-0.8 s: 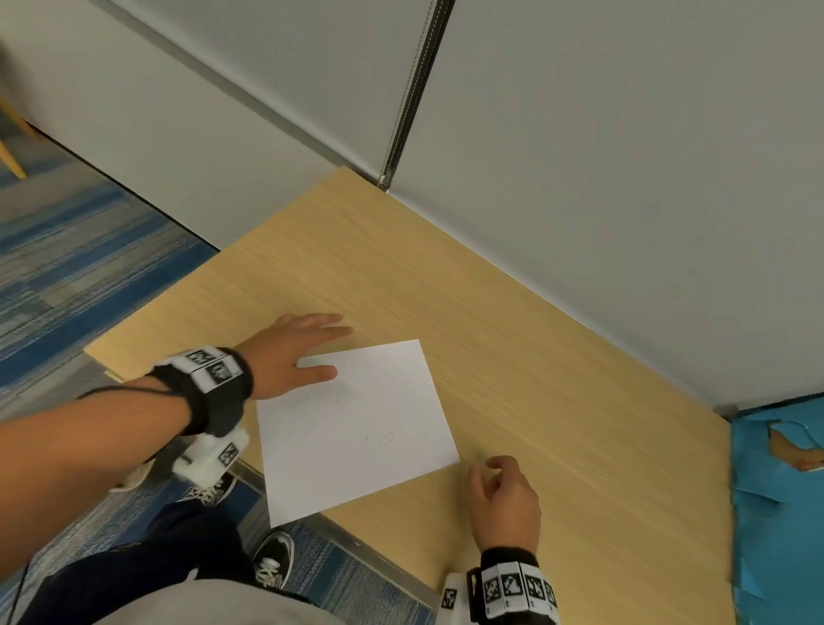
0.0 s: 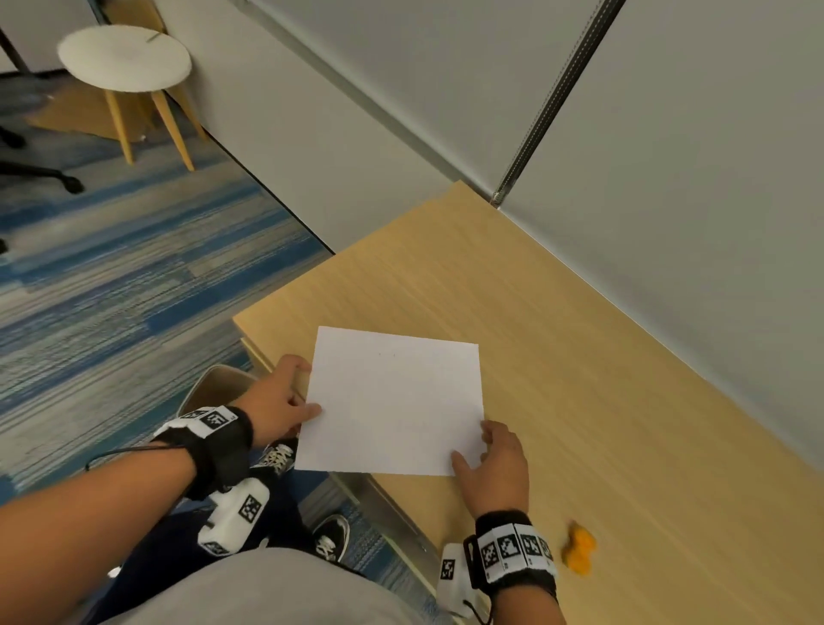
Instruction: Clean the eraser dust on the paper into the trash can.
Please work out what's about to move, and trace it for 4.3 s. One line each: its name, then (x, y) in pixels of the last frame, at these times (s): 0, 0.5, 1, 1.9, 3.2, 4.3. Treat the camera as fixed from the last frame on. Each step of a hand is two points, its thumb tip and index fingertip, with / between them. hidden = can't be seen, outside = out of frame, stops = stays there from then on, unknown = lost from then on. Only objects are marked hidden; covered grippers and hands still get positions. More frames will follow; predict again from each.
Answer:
white sheet of paper: (394, 403) (314, 392) (191, 387) (224, 395) (230, 403) (231, 414)
left hand: (317, 407)/(310, 370) (221, 399)/(240, 362) (91, 386)/(115, 366) (224, 399)/(234, 384) (215, 394)/(210, 396) (217, 425)/(213, 426)
right hand: (453, 452)/(482, 422) (414, 427)/(416, 448) (275, 408)/(263, 387) (235, 419)/(231, 420) (242, 423)/(235, 419) (247, 427)/(241, 427)

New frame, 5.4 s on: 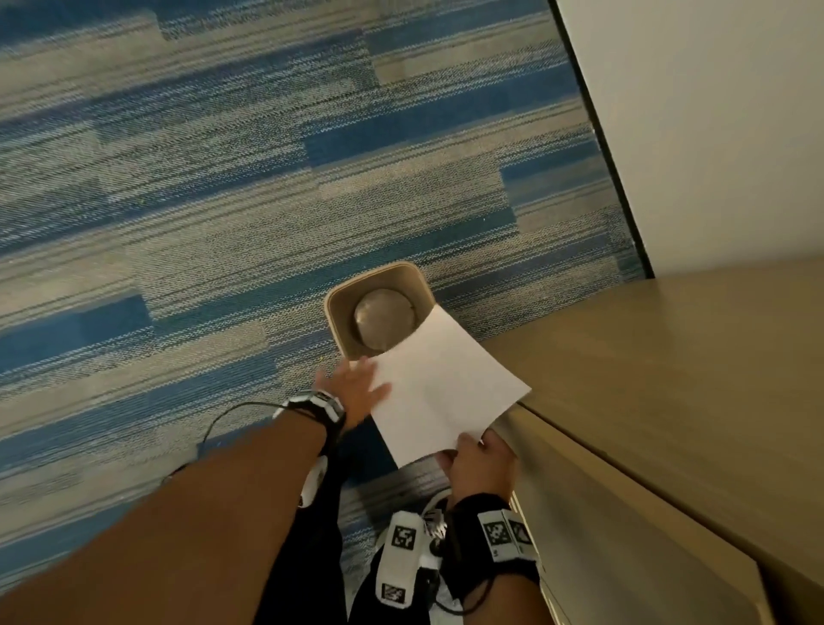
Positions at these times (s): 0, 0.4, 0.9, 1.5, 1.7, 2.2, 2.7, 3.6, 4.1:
white sheet of paper: (439, 385) (442, 384) (452, 392) (440, 391) (451, 394) (435, 410) (415, 457) hidden outside
left hand: (391, 386)/(383, 359) (400, 370)/(381, 344) (429, 410)/(421, 371) (456, 416)/(468, 374) (397, 328)/(381, 294) (453, 419)/(466, 365) (380, 389)/(372, 367) unknown
right hand: (458, 443)/(450, 437) (461, 441)/(455, 427) (472, 442)/(461, 429) (466, 449)/(456, 437) (476, 453)/(472, 441) (469, 450)/(459, 431) (484, 517)/(464, 518) unknown

